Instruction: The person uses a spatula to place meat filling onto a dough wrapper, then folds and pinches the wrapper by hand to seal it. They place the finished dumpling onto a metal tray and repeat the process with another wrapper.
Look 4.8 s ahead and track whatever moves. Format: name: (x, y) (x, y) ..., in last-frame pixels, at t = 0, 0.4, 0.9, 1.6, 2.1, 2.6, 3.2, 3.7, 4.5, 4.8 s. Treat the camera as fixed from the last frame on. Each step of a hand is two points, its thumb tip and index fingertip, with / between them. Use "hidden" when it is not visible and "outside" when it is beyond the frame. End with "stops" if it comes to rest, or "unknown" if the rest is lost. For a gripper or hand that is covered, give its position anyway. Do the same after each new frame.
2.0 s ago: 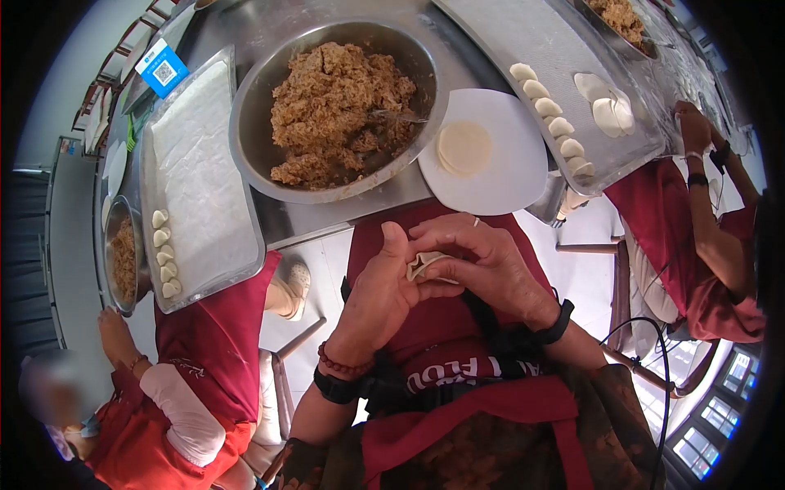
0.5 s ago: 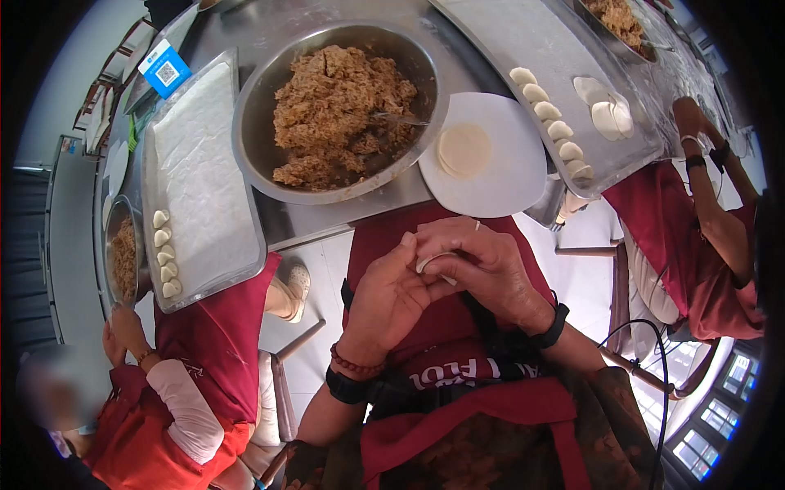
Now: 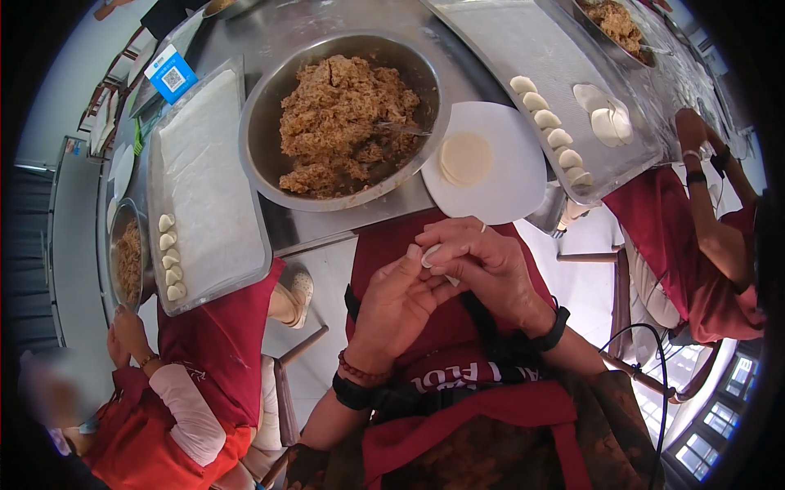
left hand: (409, 249)/(443, 244) (418, 251)/(452, 248) (376, 240)/(447, 238) (383, 239)/(450, 234) (379, 241)/(445, 232) (396, 241)/(451, 239) (419, 253)/(444, 241) (410, 248)/(442, 229) (412, 248)/(444, 234) (402, 238)/(442, 230)
right hand: (440, 263)/(435, 259) (437, 268)/(428, 247) (441, 272)/(426, 259) (438, 283)/(422, 263) (441, 272)/(430, 257) (447, 269)/(434, 260) (441, 274)/(431, 254) (448, 276)/(441, 227) (448, 272)/(440, 254) (452, 275)/(446, 266)

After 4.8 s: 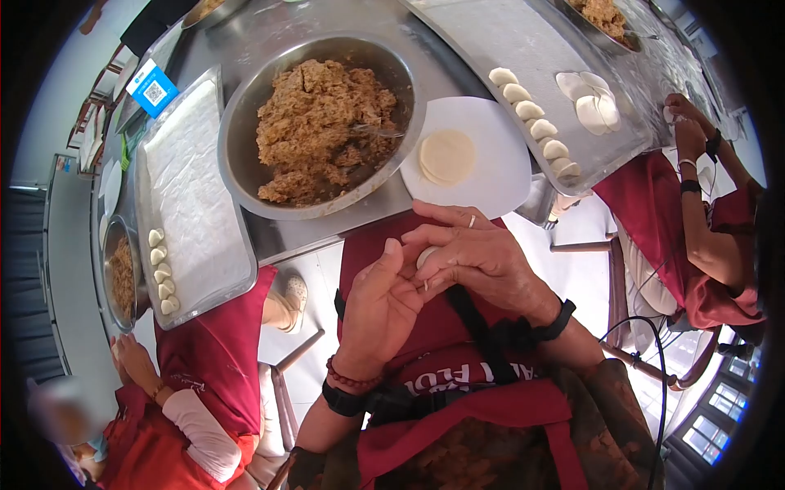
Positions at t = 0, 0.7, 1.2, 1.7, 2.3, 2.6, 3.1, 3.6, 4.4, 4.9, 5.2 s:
folded white dumpling: (427, 261) (455, 247) (546, 57) (495, 64) (485, 70) (490, 62) stops
round dough wrapper: (448, 157) (448, 157) (448, 157) (448, 157) (448, 157) (448, 157) (438, 157) (441, 157) (461, 190) (462, 201) (462, 189)
round dough wrapper: hidden hidden hidden hidden hidden hidden hidden hidden (456, 190) (472, 197) (507, 171)
left hand: (381, 242)/(422, 232) (407, 198)/(464, 203) (482, 217)/(510, 232) (480, 214)/(494, 220) (474, 209)/(489, 210) (471, 211)/(491, 214) (459, 234)/(479, 235) (440, 210)/(456, 204) (447, 198)/(454, 185) (446, 200)/(450, 195) (446, 192)/(458, 181)
right hand: (434, 277)/(427, 268) (472, 241)/(464, 238) (543, 42)/(534, 43) (487, 57)/(481, 58) (478, 62)/(472, 62) (492, 63)/(488, 49) (448, 180)/(452, 147) (459, 161)/(463, 152) (478, 212)/(484, 191) (493, 188)/(493, 177) (543, 159)/(528, 157)

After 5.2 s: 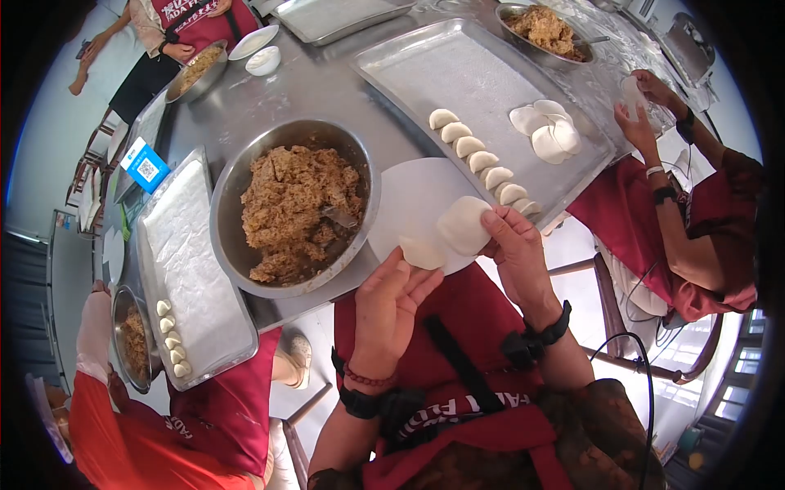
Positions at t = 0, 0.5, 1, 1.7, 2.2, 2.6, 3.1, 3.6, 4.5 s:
round dough wrapper: (422, 252) (383, 299) (347, 324) (329, 328) (321, 320) (316, 315) (308, 313) (300, 318) (310, 320)
round dough wrapper: (465, 225) (417, 265) stops
flat metal spatula: (341, 217) (341, 217) (341, 217) (347, 215) (314, 246) (323, 252) (330, 250) (329, 305) (339, 343)
left hand: (404, 261)/(416, 247) (362, 287)/(386, 274) (331, 314)/(346, 296) (299, 318)/(322, 305) (287, 312)/(315, 296) (275, 307)/(305, 289) (263, 306)/(288, 278) (256, 312)/(282, 285) (262, 320)/(298, 298)
right hand: (490, 214)/(477, 213) (403, 318)/(398, 308) (384, 264)/(385, 228) (336, 227)/(332, 216) (305, 256)/(305, 248) (320, 258)/(317, 251) (332, 250)/(330, 250) (344, 323)/(328, 308) (361, 361)/(341, 352)

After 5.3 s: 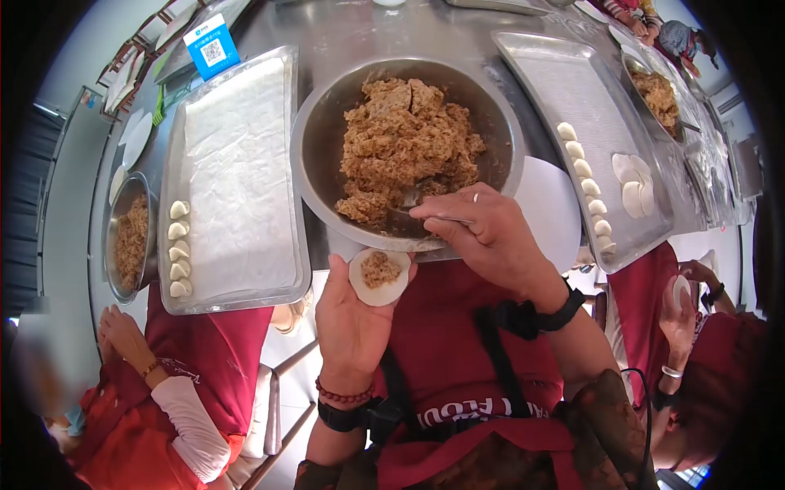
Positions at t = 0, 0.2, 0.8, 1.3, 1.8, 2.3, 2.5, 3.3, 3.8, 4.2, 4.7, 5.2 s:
round dough wrapper: (379, 274) (377, 274) (381, 272) (384, 274) (385, 281) (395, 286) (391, 282) (431, 289) (441, 300) (452, 308) (457, 305) (470, 307)
flat metal spatula: (430, 217) (447, 221) (435, 222) (463, 245) (429, 320) (436, 323) (457, 338) (478, 167) (489, 175) stops
left hand: (329, 257)/(370, 233) (328, 257)/(367, 231) (332, 255)/(370, 230) (329, 257)/(373, 231) (329, 265)/(384, 243) (336, 271)/(393, 255) (335, 267)/(390, 249) (379, 268)/(438, 259) (382, 274)/(449, 265) (394, 278)/(455, 271) (405, 280)/(458, 268) (490, 323)/(477, 280)
right hand: (438, 226)/(425, 216) (450, 231)/(437, 220) (445, 231)/(432, 221) (488, 245)/(470, 238) (446, 341)/(435, 335) (448, 345)/(442, 335) (471, 357)/(466, 344) (474, 171)/(472, 158) (486, 320)/(487, 295) (467, 341)/(472, 334) (469, 332)/(471, 325) (490, 310)/(488, 299)

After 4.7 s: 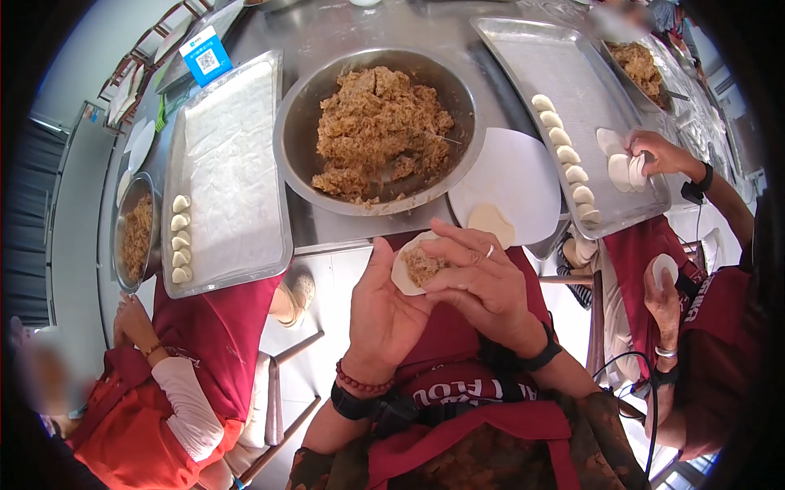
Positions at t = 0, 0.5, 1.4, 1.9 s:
left hand: (371, 242)/(420, 228) (451, 277)/(441, 240) (423, 270)/(422, 236) (428, 272)/(422, 238)
right hand: (436, 291)/(433, 281) (454, 267)/(450, 256) (454, 250)/(432, 237) (454, 253)/(442, 244)

